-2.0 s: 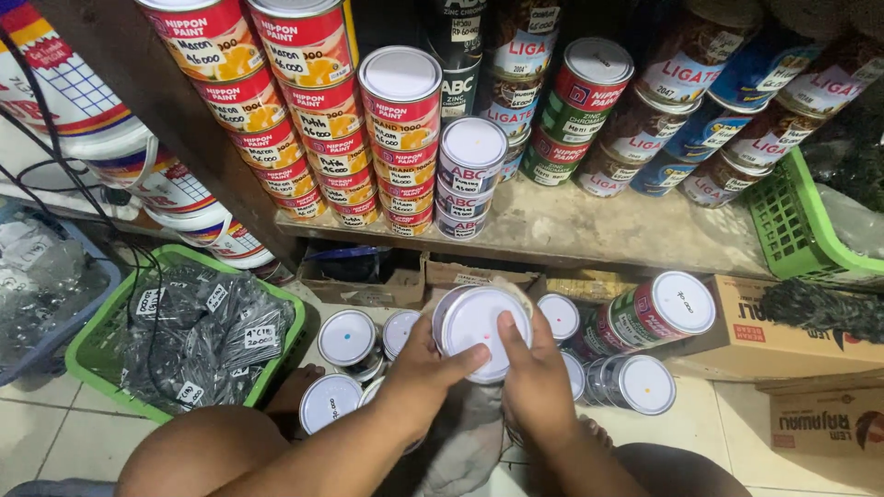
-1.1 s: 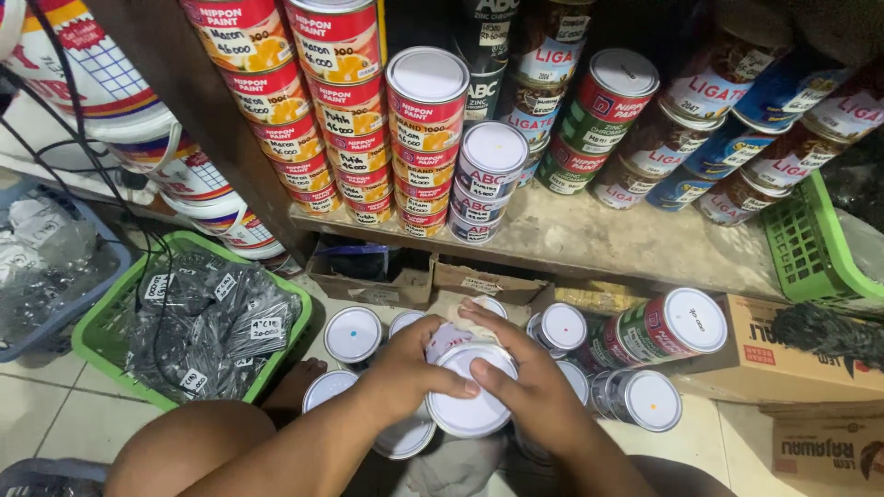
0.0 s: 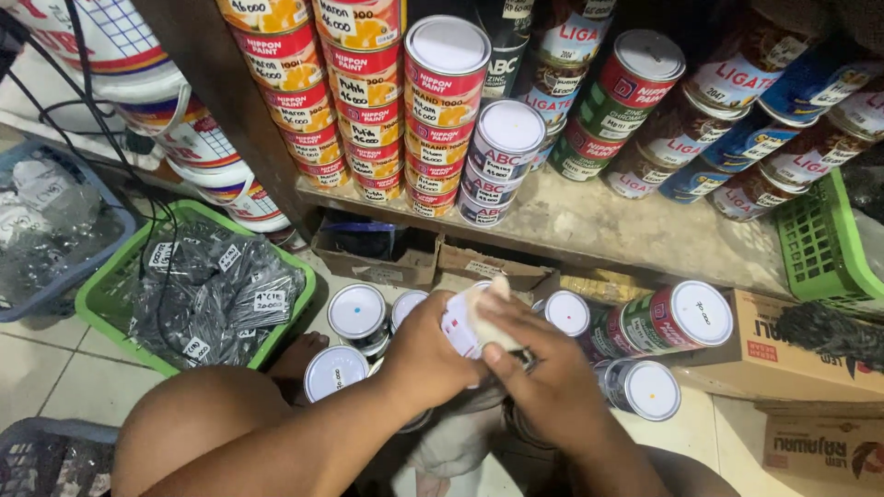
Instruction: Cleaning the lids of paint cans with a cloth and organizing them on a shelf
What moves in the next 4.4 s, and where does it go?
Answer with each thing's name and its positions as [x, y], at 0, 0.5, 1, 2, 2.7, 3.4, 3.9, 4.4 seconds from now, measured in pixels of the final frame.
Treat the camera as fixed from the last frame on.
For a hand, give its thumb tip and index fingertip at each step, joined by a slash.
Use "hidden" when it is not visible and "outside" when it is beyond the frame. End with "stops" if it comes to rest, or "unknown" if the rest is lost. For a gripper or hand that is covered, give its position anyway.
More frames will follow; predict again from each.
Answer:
white ABC paint can: [474, 329] [456, 303] [460, 316] [459, 328] [460, 323] [468, 322] [475, 346] [472, 344]
grey-beige cleaning cloth: [467, 407] [452, 411] [473, 411] [502, 421] [498, 421] [485, 414] [475, 427] [476, 426]
left hand: [482, 363]/[467, 322] [472, 320]/[440, 283] [478, 317]/[454, 288] [470, 337]/[447, 301] [472, 344]/[435, 316] [482, 341]/[453, 301] [482, 355]/[458, 323] [480, 342]/[460, 313]
right hand: [488, 349]/[480, 309] [448, 372]/[478, 289] [498, 324]/[506, 304] [515, 334]/[512, 317] [517, 329]/[513, 316] [522, 319]/[523, 300] [514, 325]/[502, 321] [505, 328]/[504, 321]

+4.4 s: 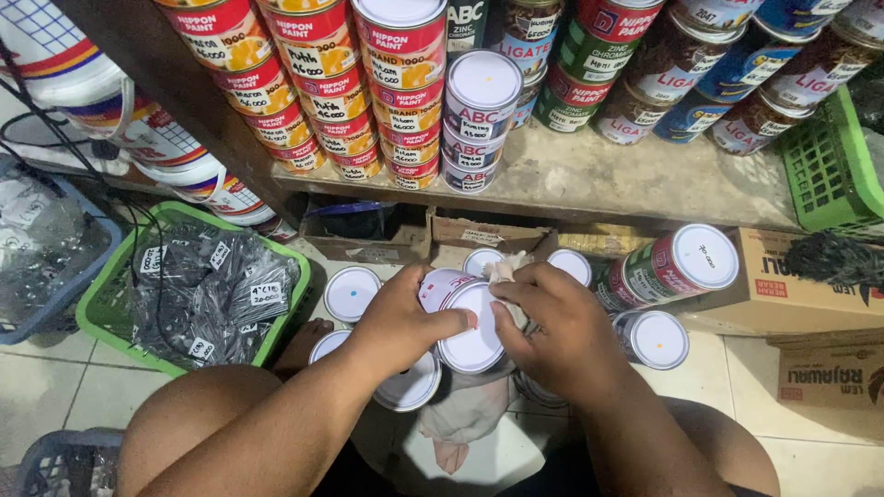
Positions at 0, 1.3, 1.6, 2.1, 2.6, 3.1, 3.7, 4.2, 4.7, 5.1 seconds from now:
white ABC paint can: [463, 318] [464, 317] [460, 318] [466, 312] [455, 279] [446, 280] [452, 285] [441, 276] [448, 290] [456, 292]
left hand: [469, 315]/[448, 287] [480, 332]/[444, 292] [491, 350]/[444, 294] [488, 356]/[446, 287] [475, 314]/[426, 256] [473, 315]/[404, 257] [476, 328]/[406, 261] [473, 310]/[400, 255] [475, 331]/[407, 266] [470, 337]/[433, 255]
right hand: [493, 298]/[491, 291] [499, 301]/[484, 296] [484, 314]/[463, 304] [492, 299]/[491, 289] [508, 305]/[515, 300] [478, 321]/[493, 306] [494, 319]/[507, 297] [479, 326]/[483, 307] [496, 315]/[526, 306] [499, 312]/[527, 332]

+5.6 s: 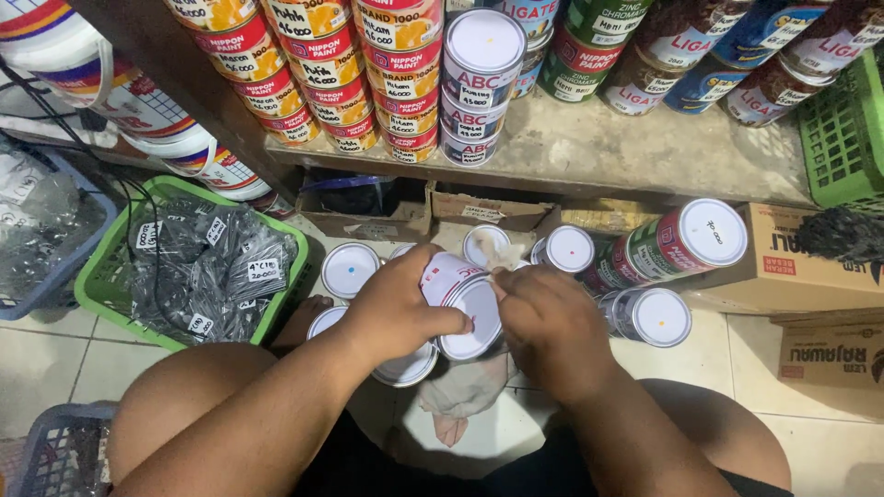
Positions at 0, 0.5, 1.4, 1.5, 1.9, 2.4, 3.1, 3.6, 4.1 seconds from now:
white ABC paint can: [459, 302] [471, 311] [454, 264] [448, 252] [469, 299] [434, 253] [445, 271] [455, 298] [440, 279]
grey-beige cleaning cloth: [467, 382] [458, 381] [449, 356] [448, 355] [454, 371] [443, 335] [430, 355] [426, 386] [448, 359]
left hand: [462, 325]/[448, 270] [475, 334]/[453, 286] [452, 270]/[428, 225] [439, 262]/[418, 226] [446, 294]/[475, 261] [409, 247]/[414, 220] [409, 257]/[425, 228] [425, 278]/[444, 254] [408, 261]/[423, 226]
right hand: [488, 297]/[504, 312] [490, 287]/[509, 306] [467, 282]/[485, 220] [458, 297]/[505, 224] [488, 305]/[487, 235] [449, 355]/[495, 249] [540, 284]/[487, 229] [511, 278]/[463, 254] [505, 261]/[496, 246]

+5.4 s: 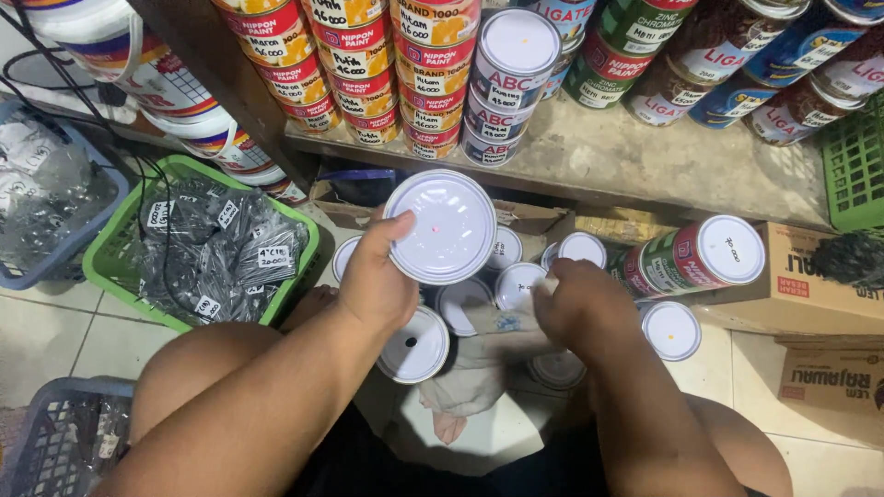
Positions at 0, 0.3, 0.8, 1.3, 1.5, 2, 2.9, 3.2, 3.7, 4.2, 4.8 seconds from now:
white ABC paint can: [439, 231] [473, 251] [509, 262] [507, 247] [515, 230] [529, 168] [556, 16] [549, 9] [539, 16] [539, 13] [542, 20]
grey-beige cleaning cloth: [483, 356] [482, 364] [527, 302] stops
left hand: [407, 224]/[414, 201] [451, 231]/[451, 225] [442, 195]/[498, 212] [466, 238]/[484, 221] [473, 207]/[490, 194] [496, 195]/[473, 146] [520, 146]/[483, 65] [524, 144]/[481, 64] [521, 141]/[487, 68] [517, 129]/[487, 66] [516, 134]/[487, 70]
right hand: [538, 286]/[553, 274] [504, 312]/[513, 250] [494, 330]/[555, 209] [503, 324]/[554, 195] [503, 301]/[564, 188] [500, 228]/[587, 132] [525, 77]/outside [516, 70]/outside [507, 69]/outside [507, 62]/outside [516, 81]/outside

